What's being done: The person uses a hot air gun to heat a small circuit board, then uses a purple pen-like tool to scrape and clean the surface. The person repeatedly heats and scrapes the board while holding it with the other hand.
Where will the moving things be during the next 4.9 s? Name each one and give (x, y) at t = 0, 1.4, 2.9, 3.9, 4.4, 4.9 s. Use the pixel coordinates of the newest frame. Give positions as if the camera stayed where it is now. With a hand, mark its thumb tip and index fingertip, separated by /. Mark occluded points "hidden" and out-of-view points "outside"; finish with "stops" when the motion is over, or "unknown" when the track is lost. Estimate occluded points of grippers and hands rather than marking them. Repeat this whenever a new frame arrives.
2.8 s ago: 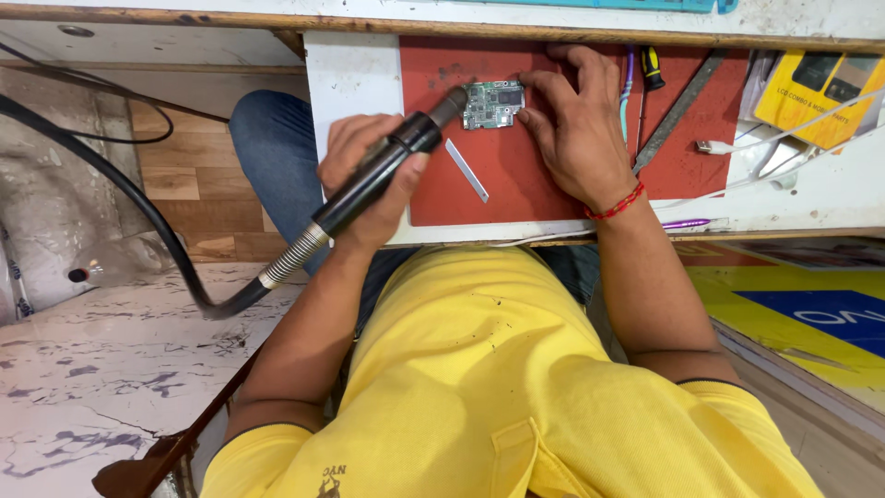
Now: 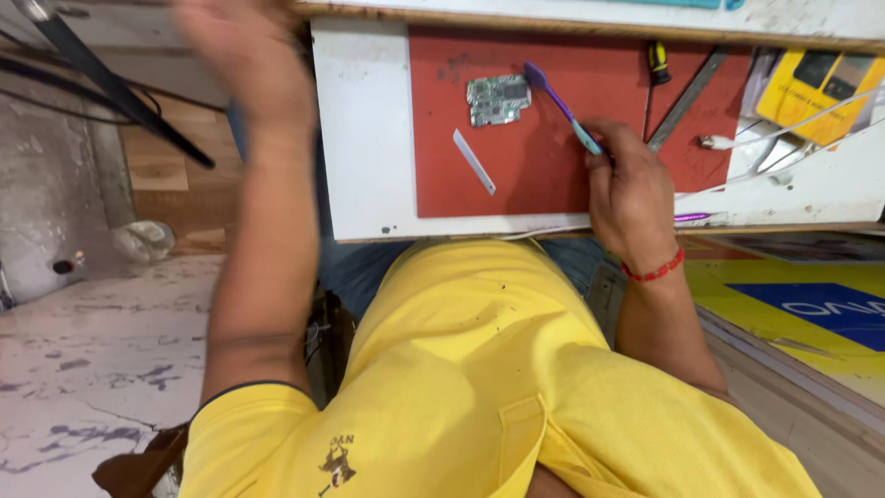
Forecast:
purple and blue toothbrush: (578, 127) (558, 136) (524, 141) (532, 131) (533, 133) (541, 128)
left hand: (321, 9)/(327, 24) (496, 128)/(473, 78) (481, 125)/(461, 70) (489, 122)/(462, 66) (489, 124)/(462, 74) (484, 132)/(460, 81)
right hand: (596, 150)/(592, 125) (563, 150)/(537, 104) (549, 152)/(513, 102) (559, 141)/(522, 101) (560, 143)/(520, 98) (548, 143)/(516, 96)

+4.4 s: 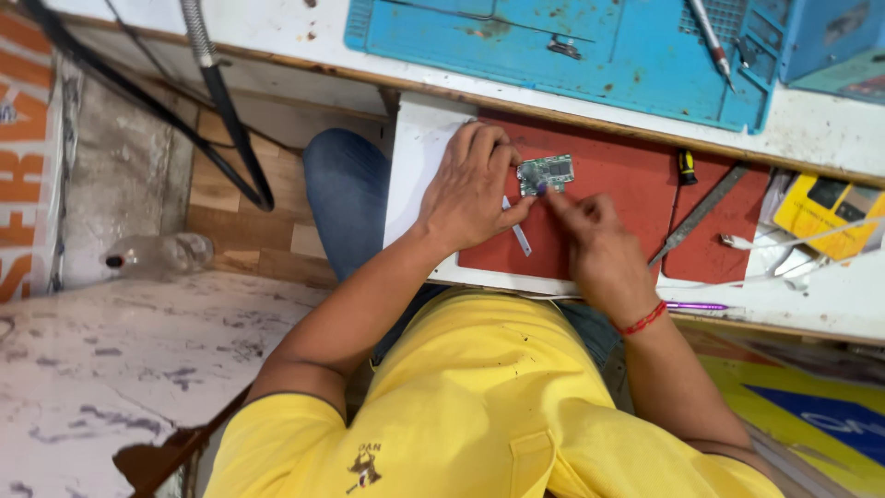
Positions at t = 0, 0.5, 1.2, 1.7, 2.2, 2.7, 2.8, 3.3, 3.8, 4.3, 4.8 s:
purple and blue toothbrush: (567, 214) (574, 211) (575, 210) (585, 203) (591, 195) (581, 222) (580, 221) (579, 226) (559, 221) (560, 228) (549, 230)
left hand: (528, 201)/(512, 157) (523, 207)/(509, 163) (522, 204)/(508, 169) (524, 205)/(515, 167) (523, 204)/(517, 166) (519, 204)/(514, 167) (521, 203)/(513, 168) (516, 204)/(510, 169) (517, 207)/(506, 166) (520, 210)/(505, 171) (517, 217)/(504, 177)
right hand: (589, 226)/(559, 184) (579, 224)/(556, 182) (579, 220)/(561, 183) (584, 224)/(565, 184) (594, 228)/(568, 184) (583, 242)/(564, 203) (588, 237)/(568, 199) (588, 247)/(563, 210) (571, 234)/(550, 199) (573, 243)/(557, 203) (561, 248)/(543, 199)

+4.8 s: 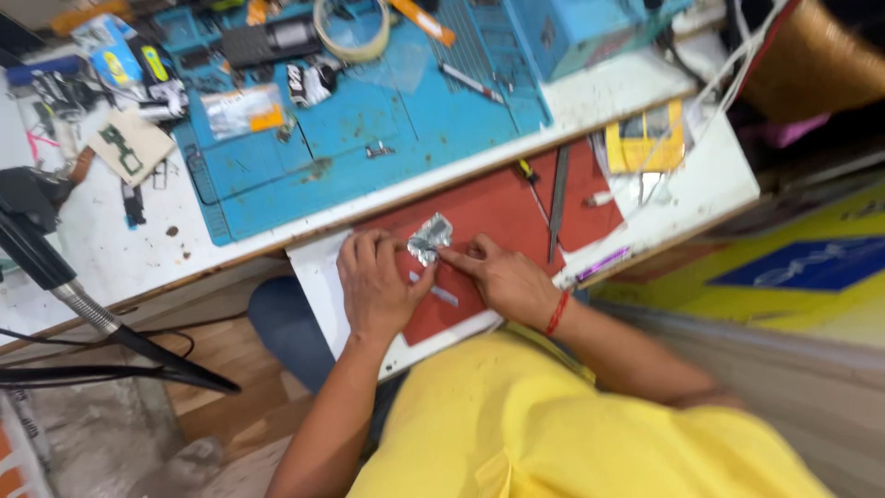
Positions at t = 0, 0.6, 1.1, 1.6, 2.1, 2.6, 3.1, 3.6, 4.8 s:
purple and blue toothbrush: (462, 261) (469, 251) (467, 253) (467, 250) (476, 238) (483, 239) (475, 236) (471, 233) (471, 261)
right hand: (480, 269)/(443, 242) (488, 260)/(448, 233) (476, 258)/(439, 235) (484, 259)/(447, 236) (490, 249)/(454, 229) (498, 259)/(458, 239) (492, 256)/(453, 237) (488, 257)/(441, 233) (490, 264)/(450, 244)

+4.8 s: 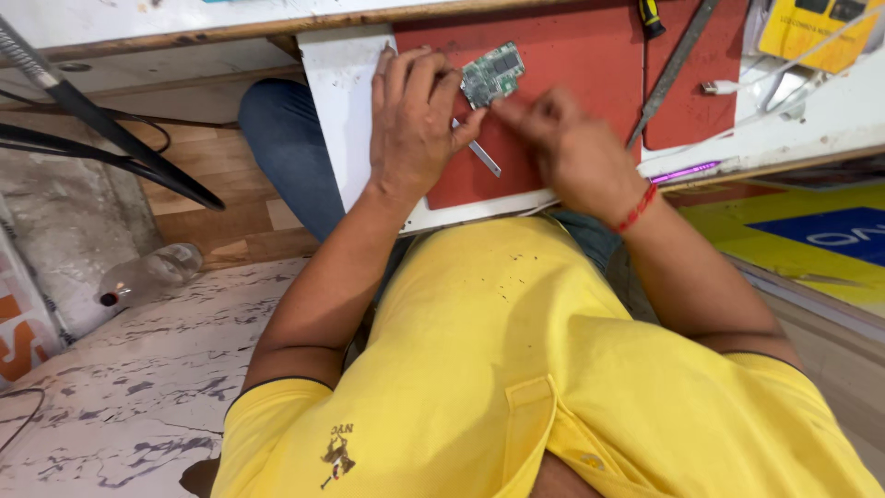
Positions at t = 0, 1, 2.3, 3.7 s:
small green circuit board: (491, 75) (488, 75) (482, 84) (454, 88)
purple and blue toothbrush: (524, 122) (508, 117) (534, 95) (505, 89)
left hand: (475, 116)/(457, 77) (476, 119)/(452, 60) (477, 122)/(447, 71) (444, 122)/(425, 78)
right hand: (544, 132)/(505, 92) (533, 130)/(493, 86) (539, 122)/(508, 80) (516, 120)/(478, 83)

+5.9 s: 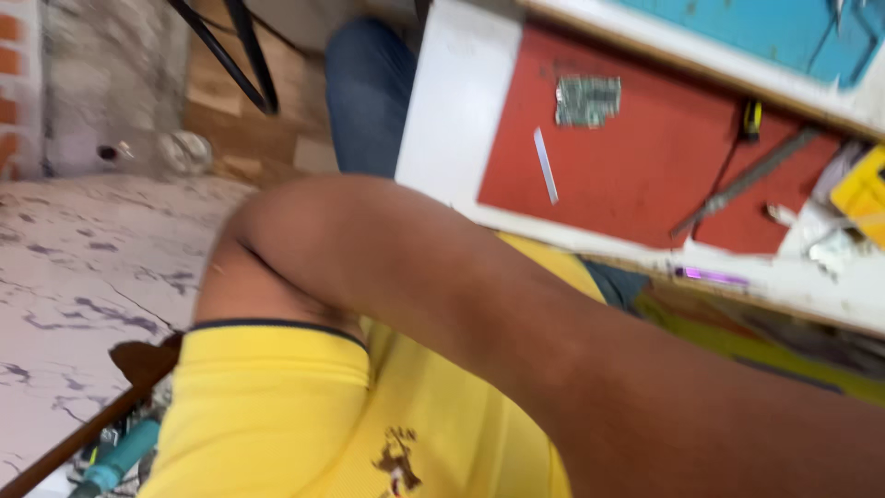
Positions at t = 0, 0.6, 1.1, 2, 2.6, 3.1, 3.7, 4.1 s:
purple and blue toothbrush: hidden hidden hidden (637, 138) (591, 153) (603, 154) (637, 136) (601, 157)

